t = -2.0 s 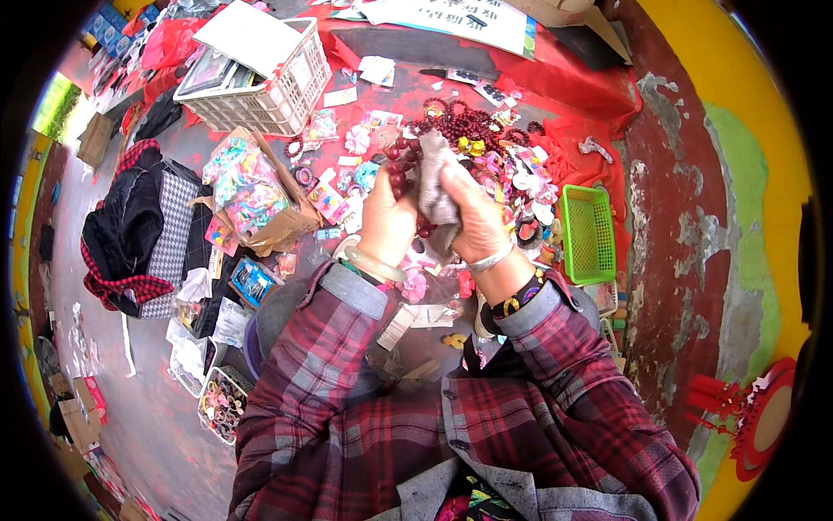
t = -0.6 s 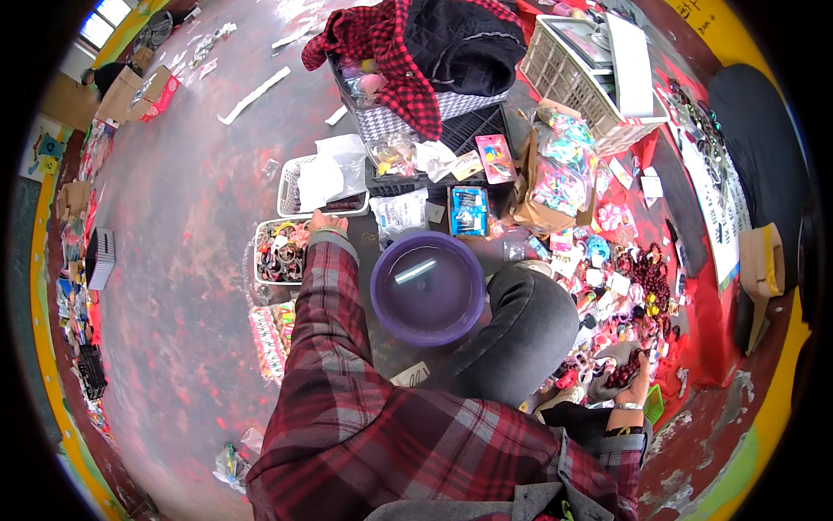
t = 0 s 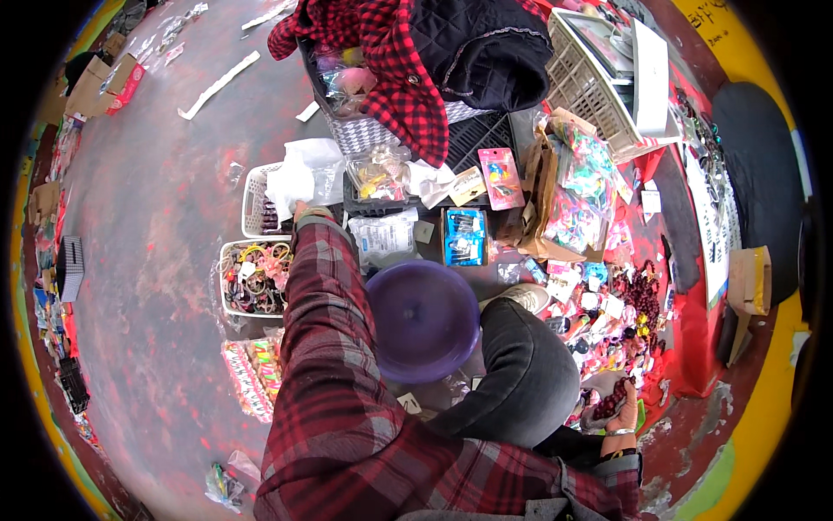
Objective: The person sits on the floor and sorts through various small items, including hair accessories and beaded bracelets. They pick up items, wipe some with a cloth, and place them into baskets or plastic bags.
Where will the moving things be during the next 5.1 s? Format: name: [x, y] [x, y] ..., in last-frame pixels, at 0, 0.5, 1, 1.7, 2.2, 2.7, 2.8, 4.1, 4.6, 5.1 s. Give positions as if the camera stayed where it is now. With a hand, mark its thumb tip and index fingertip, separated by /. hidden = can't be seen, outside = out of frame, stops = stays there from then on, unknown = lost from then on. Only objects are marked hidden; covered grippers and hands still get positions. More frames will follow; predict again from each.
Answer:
grey wiping cloth: [600, 395] [595, 390] [593, 388] [592, 390] [602, 386] [655, 409] [663, 410] [658, 414] [645, 414] [649, 421]
bunch of dark red bead bracelets: [609, 401] [601, 398] [599, 398] [598, 397] [610, 395] [656, 418] [665, 418] [655, 423] [645, 423] [651, 429]
small white basket of packaged bracelets: [286, 199] [286, 199] [286, 199] [273, 174] [267, 229] [658, 398] [694, 426] [507, 349] [512, 326] [524, 337]
white plastic bag: [307, 175] [251, 145] [252, 129] stops
left hand: [295, 201]/[305, 200] [240, 152]/[248, 146] [344, 242]/[334, 232] [322, 198]/[307, 209] [290, 293]/[284, 268] [502, 477]/[522, 420] [574, 493]/[593, 439] [452, 390]/[451, 369] [463, 353]/[463, 347] [500, 379]/[488, 367]
right hand: [627, 380]/[620, 374] [618, 378]/[610, 371] [615, 377]/[607, 370] [612, 377]/[605, 372] [628, 378]/[622, 369] [675, 404]/[671, 398] [686, 406]/[682, 400] [675, 408]/[673, 405] [664, 411]/[660, 407] [667, 415]/[664, 412]

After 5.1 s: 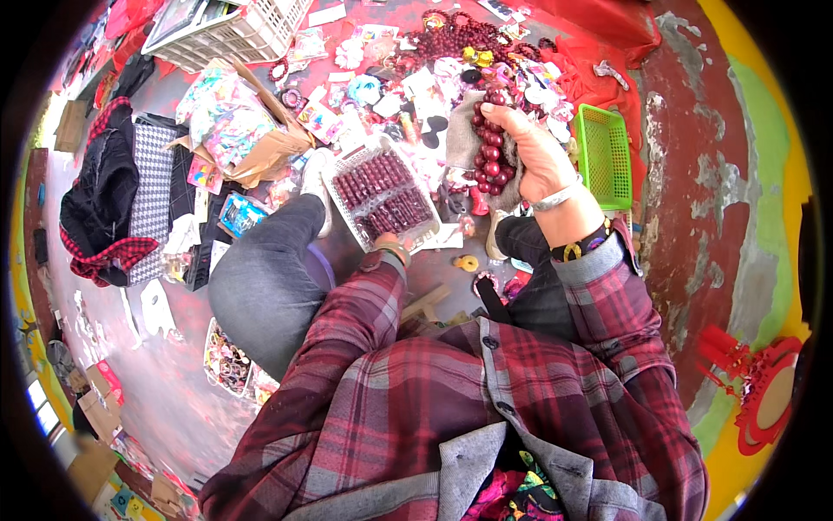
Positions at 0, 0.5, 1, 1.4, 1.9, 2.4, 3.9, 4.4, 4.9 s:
grey wiping cloth: [470, 143] [456, 143] [456, 148] [435, 107] [451, 112] [419, 109] [455, 104] [476, 100] [437, 122]
bunch of dark red bead bracelets: [493, 146] [480, 150] [443, 145] [416, 118] [414, 128] [442, 171] [438, 142] [451, 140] [407, 99]
small white basket of packaged bracelets: [380, 197] [372, 195] [407, 214] stops
left hand: [406, 243]/[390, 245] [387, 237]/[376, 246] [406, 123]/[428, 109] [388, 115]/[406, 109] [407, 111]/[415, 99] [437, 135]/[445, 115] [397, 91]/[437, 107] [407, 95]/[423, 130] [405, 104]/[425, 95]
right hand: [485, 107]/[483, 109] [477, 115]/[466, 116] [473, 87]/[450, 93] [456, 69]/[422, 81] [480, 67]/[445, 72] [443, 103]/[417, 83] [446, 108]/[439, 97] [502, 57]/[468, 66] [430, 100]/[419, 93]

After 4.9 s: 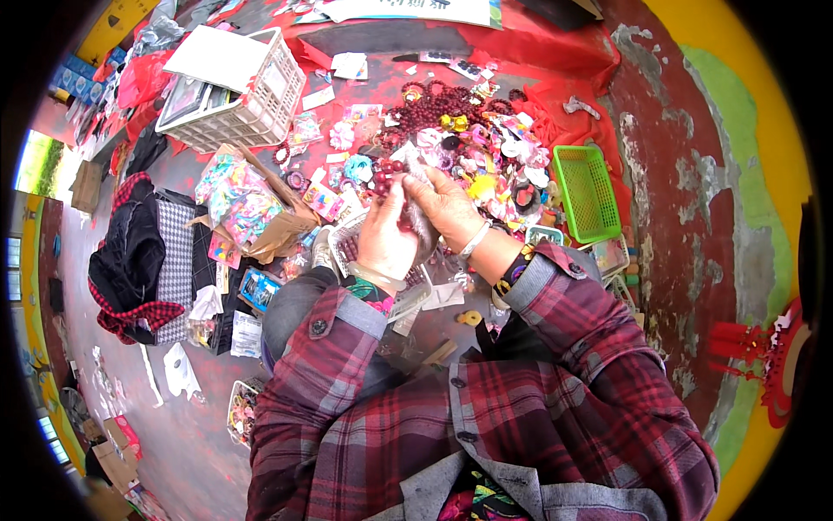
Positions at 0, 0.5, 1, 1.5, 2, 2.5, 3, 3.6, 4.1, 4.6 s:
grey wiping cloth: [416, 195] [443, 193] [447, 160] [438, 221] [417, 235] [423, 157] [410, 190] [439, 174] [409, 228] [443, 186]
bunch of dark red bead bracelets: [389, 180] [415, 212] [388, 199] [435, 219] [388, 191] [378, 201] [383, 200] [389, 198] [374, 188] [358, 247]
left hand: [387, 185]/[403, 176] [391, 186]/[404, 195] [350, 172]/[374, 187] [385, 186]/[408, 218] [342, 171]/[374, 177] [350, 173]/[377, 167] [394, 187]/[429, 176] [363, 178]/[381, 177] [338, 173]/[348, 169] [359, 257]/[359, 257]
right hand: [408, 178]/[400, 173] [424, 154]/[434, 174] [475, 120]/[445, 133] [418, 177]/[397, 199] [412, 188]/[398, 192] [439, 160]/[415, 155] [416, 173]/[416, 177] [482, 128]/[462, 133] [418, 179]/[403, 188] [464, 147]/[449, 147]

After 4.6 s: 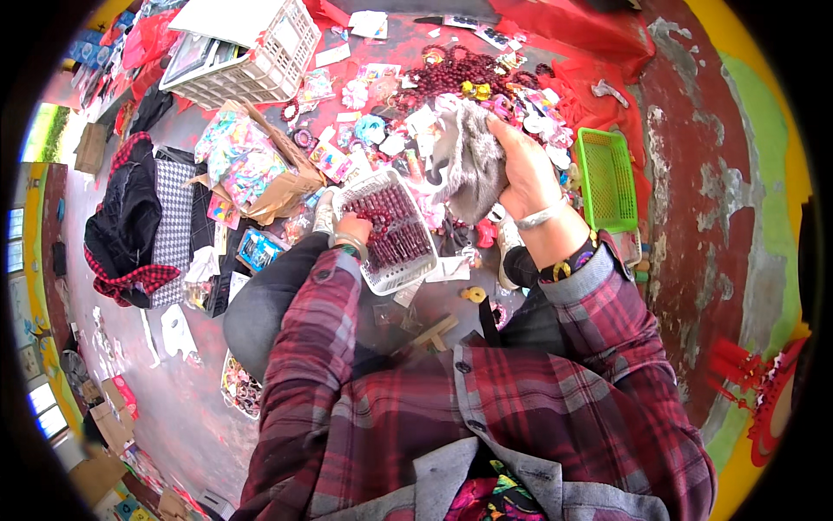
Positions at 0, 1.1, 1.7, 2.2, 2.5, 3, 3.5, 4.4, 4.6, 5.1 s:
grey wiping cloth: [466, 159] [468, 175] [552, 125] [574, 136] [572, 133] [558, 136] [561, 126] [447, 125] [454, 123] [457, 135]
bunch of dark red bead bracelets: [366, 214] [358, 199] [367, 191] [390, 204] stops
single dark red bead bracelet: hidden hidden hidden hidden hidden [464, 240] [470, 169] [426, 137] [433, 128] [440, 151]
left hand: [367, 221]/[367, 222] [357, 211]/[347, 211] [364, 194]/[361, 196] [463, 249]/[466, 235] [462, 252]/[464, 243] [461, 233]/[464, 229] [454, 150]/[461, 146] [400, 90]/[407, 85] [404, 89]/[418, 91] [426, 102]/[429, 126]
right hand: [494, 120]/[476, 117] [489, 138]/[470, 135] [594, 98]/[573, 91] [623, 111]/[602, 98] [619, 108]/[601, 97] [603, 103]/[583, 93] [602, 94]/[582, 86] [439, 115]/[426, 104] [452, 96]/[441, 95] [463, 87]/[444, 98]

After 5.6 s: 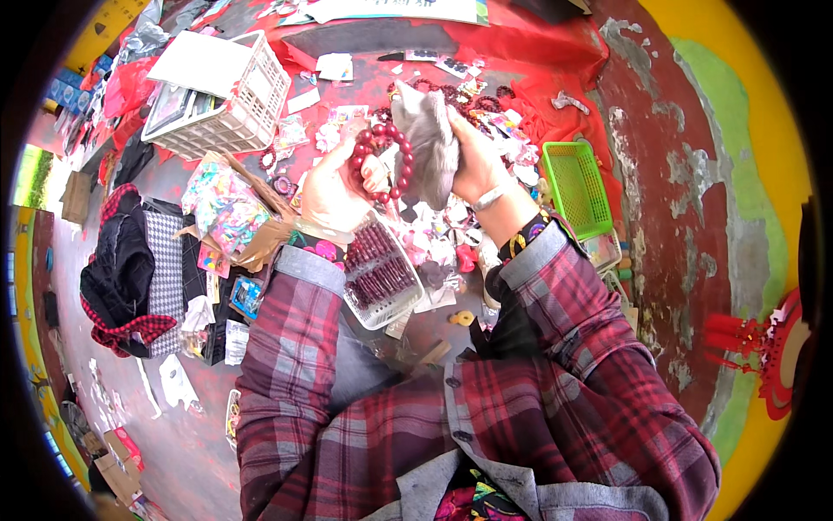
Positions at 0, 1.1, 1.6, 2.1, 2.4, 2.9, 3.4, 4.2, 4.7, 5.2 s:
grey wiping cloth: [427, 143] [400, 179] [419, 178] [410, 172] [413, 174] [424, 178] [412, 177] stops
single dark red bead bracelet: [383, 163] [369, 169] [389, 198] [379, 168] [391, 190] [376, 166] [390, 194] [392, 191] [367, 164] [387, 192]
left hand: [350, 137]/[376, 139] [338, 136]/[363, 149] [375, 143]/[381, 184] [353, 138]/[377, 149] [371, 139]/[394, 177] [342, 136]/[365, 153] [371, 138]/[392, 174] [368, 138]/[391, 167] [330, 137]/[351, 155] [373, 144]/[389, 176]
right hand: [447, 110]/[418, 113] [400, 150]/[384, 146] [413, 130]/[404, 162] [400, 146]/[387, 152] [406, 140]/[400, 177] [422, 129]/[400, 140] [405, 140]/[401, 174] [405, 143]/[395, 169] [415, 137]/[392, 144] [410, 139]/[396, 164]

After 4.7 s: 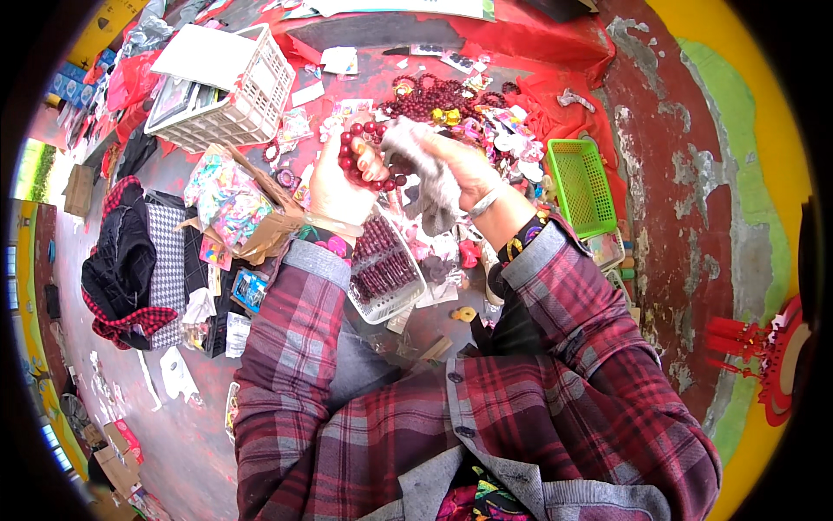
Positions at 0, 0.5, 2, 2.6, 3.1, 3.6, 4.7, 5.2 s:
single dark red bead bracelet: [372, 156] [392, 185] [392, 173] [376, 164] [390, 171] [375, 159] [389, 172] [390, 168]
left hand: [335, 129]/[356, 148] [378, 137]/[394, 169] [376, 136]/[393, 152] [353, 135]/[375, 147] [365, 128]/[398, 153] [354, 131]/[380, 141] [373, 136]/[395, 148] [361, 133]/[381, 152]
right hand: [420, 130]/[397, 137] [416, 132]/[401, 157] [412, 139]/[400, 155] [419, 129]/[397, 140] [414, 135]/[403, 155] [414, 130]/[392, 141] [410, 140]/[402, 148] [434, 117]/[409, 130]

